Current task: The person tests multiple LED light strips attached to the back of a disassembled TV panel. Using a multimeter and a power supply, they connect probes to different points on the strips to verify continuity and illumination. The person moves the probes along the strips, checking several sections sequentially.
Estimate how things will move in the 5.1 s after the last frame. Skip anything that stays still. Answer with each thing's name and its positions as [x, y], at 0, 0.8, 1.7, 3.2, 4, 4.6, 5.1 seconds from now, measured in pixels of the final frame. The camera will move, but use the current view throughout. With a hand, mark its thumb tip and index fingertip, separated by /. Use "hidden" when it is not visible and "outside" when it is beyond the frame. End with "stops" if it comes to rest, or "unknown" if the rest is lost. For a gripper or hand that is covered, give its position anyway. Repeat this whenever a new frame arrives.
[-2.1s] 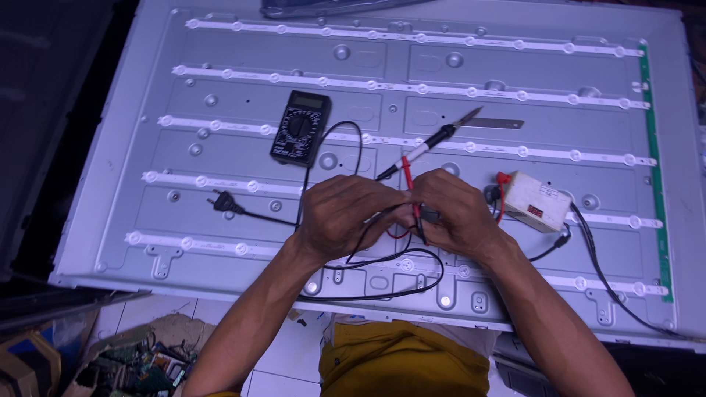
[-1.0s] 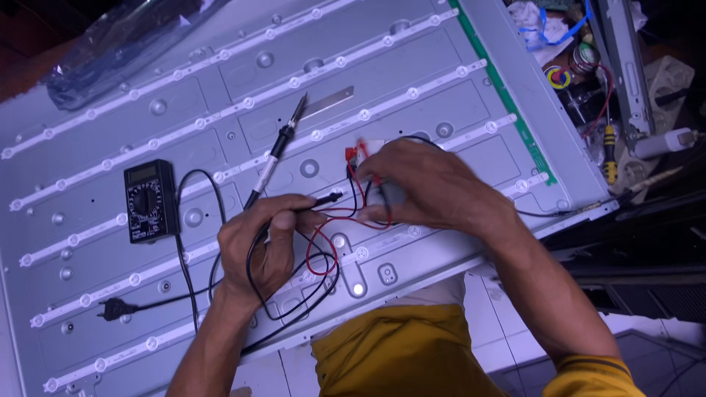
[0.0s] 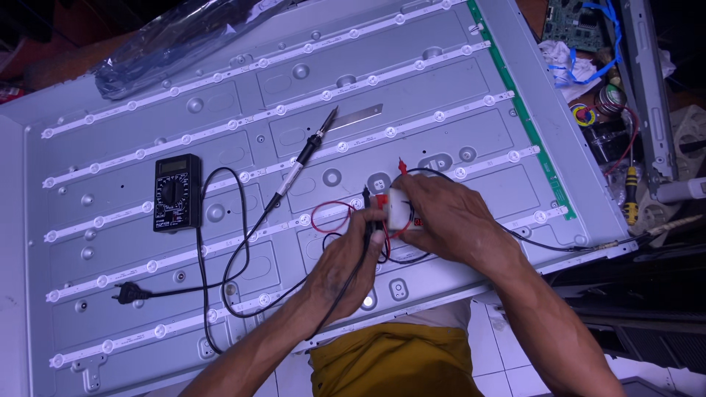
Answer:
red test probe: [405, 176] [392, 205] [357, 195] [386, 271] [334, 296] [288, 213] [282, 222]
black test probe: [367, 215] [361, 239] [314, 236] [229, 275] [260, 252] [203, 255] [179, 256]
white LED tester power supply box: [404, 210] [400, 245] [393, 247] stops
left hand: [376, 233]/[385, 219] [376, 268]/[382, 249] [333, 275]/[342, 254] [243, 291]/[256, 255] [268, 245]/[280, 239] [230, 249]/[204, 262] [185, 250]/[187, 239]
right hand: [407, 236]/[397, 190] [405, 263]/[391, 221] [375, 211]/[357, 206] [416, 307]/[410, 294] [342, 313]/[322, 303] [285, 223]/[272, 214] [272, 230]/[267, 222]

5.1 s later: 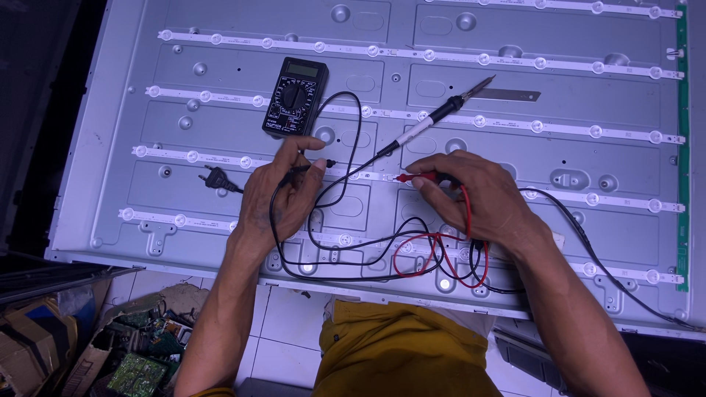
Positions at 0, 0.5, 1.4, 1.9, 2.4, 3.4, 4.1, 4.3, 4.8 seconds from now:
red test probe: [428, 176] [409, 176] [384, 175] [383, 177] [387, 178] [391, 175] [396, 169] stops
black test probe: [308, 168] [301, 167] [205, 177] [188, 180] [197, 176] [203, 165] [210, 160] stops
left hand: [318, 164]/[320, 153] [311, 165]/[322, 158] [211, 168]/[226, 170] [191, 173]/[209, 169] [202, 166]/[221, 166] [206, 160]/[226, 166] [211, 153]/[233, 160] stops
right hand: [416, 180]/[408, 170] [401, 180]/[396, 173] [388, 189]/[387, 174] [389, 193]/[386, 172] [392, 191]/[388, 174] [395, 183]/[391, 167] [398, 182]/[393, 164] [396, 176]/[396, 166] [397, 176]/[396, 168]

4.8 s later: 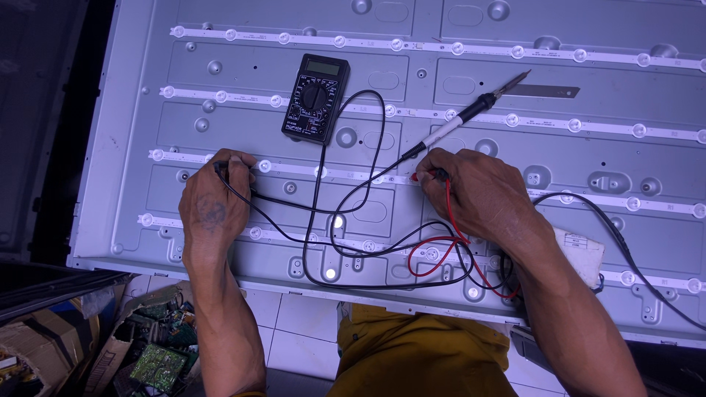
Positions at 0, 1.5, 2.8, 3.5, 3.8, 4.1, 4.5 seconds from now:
red test probe: [430, 175] [414, 175] [429, 175] [425, 175] [425, 170] [420, 158] [429, 101]
black test probe: [228, 167] [129, 172] [266, 177] [283, 182] [343, 146] [342, 140] [251, 91]
left hand: [230, 159]/[253, 167] [122, 169]/[139, 155] [276, 171]/[299, 180] [303, 179]/[313, 187] [365, 140]/[361, 151] [351, 138]/[349, 147] [256, 82]/[255, 69]
right hand: [426, 183]/[424, 172] [415, 179]/[426, 182] [432, 178]/[429, 176] [422, 183]/[424, 177] [418, 175]/[424, 175] [415, 163]/[413, 161] [424, 108]/[423, 105]

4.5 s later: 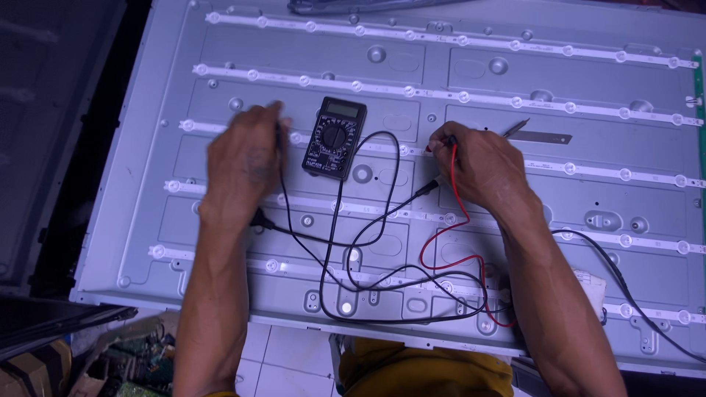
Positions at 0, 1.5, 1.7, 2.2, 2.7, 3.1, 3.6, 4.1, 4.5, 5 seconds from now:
black test probe: [279, 130] [157, 139] [159, 138] [159, 137] [160, 137] [160, 136] [159, 144] [155, 144] [161, 140] [157, 132]
left hand: [287, 123]/[283, 110] [162, 135]/[172, 127] [165, 134]/[172, 126] [165, 134]/[174, 126] [166, 132]/[174, 123] [166, 132]/[174, 124] [160, 145]/[179, 147] [158, 143]/[184, 152] [168, 138]/[189, 148] [164, 131]/[173, 125]
right hand: [440, 150]/[437, 147] [426, 146]/[431, 149] stops

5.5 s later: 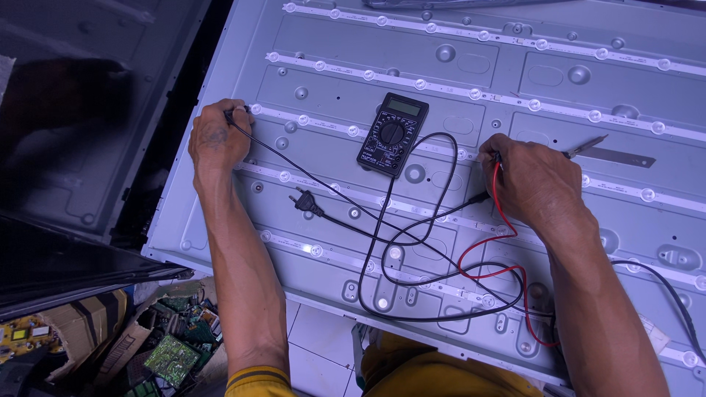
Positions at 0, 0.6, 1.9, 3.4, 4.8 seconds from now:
red test probe: [493, 157] [494, 157] [483, 276] [473, 284] [474, 283]
black test probe: [233, 114] [232, 114] [229, 223] [198, 264] [196, 246]
left hand: [237, 113]/[244, 107] [236, 115]/[246, 109] [233, 220]/[247, 199] [200, 262]/[203, 240] [202, 244]/[205, 227]
right hand: [488, 156]/[488, 156] [489, 157]/[489, 156] [474, 284]/[467, 284] [472, 296]/[466, 289] [476, 296]/[477, 298]

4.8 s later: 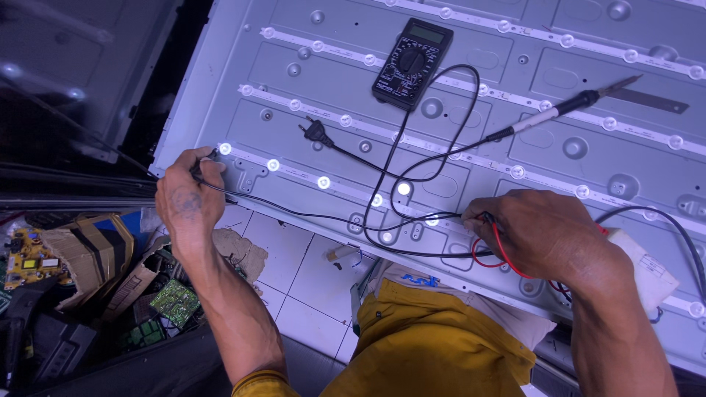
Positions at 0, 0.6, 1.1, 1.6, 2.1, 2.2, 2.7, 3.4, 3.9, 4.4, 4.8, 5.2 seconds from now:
red test probe: [481, 217] [477, 220] [499, 188] [557, 27] [548, 22] [551, 22] [547, 28] [542, 31] stops
black test probe: [202, 167] [204, 162] [208, 134] outside outside outside [301, 2] outside outside [284, 1] [292, 12] [295, 12]
left hand: [208, 164]/[211, 149] [205, 164]/[212, 146] [215, 131]/[222, 116] outside outside outside [305, 0]/outside outside outside outside [293, 9]/[294, 8] [292, 12]/[292, 8]
right hand: [483, 228]/[482, 234] [477, 220]/[477, 234] [500, 194]/[494, 201] [549, 31]/[540, 23] [547, 23]/[535, 20] [548, 21]/[538, 19] [542, 29]/[534, 25] stops

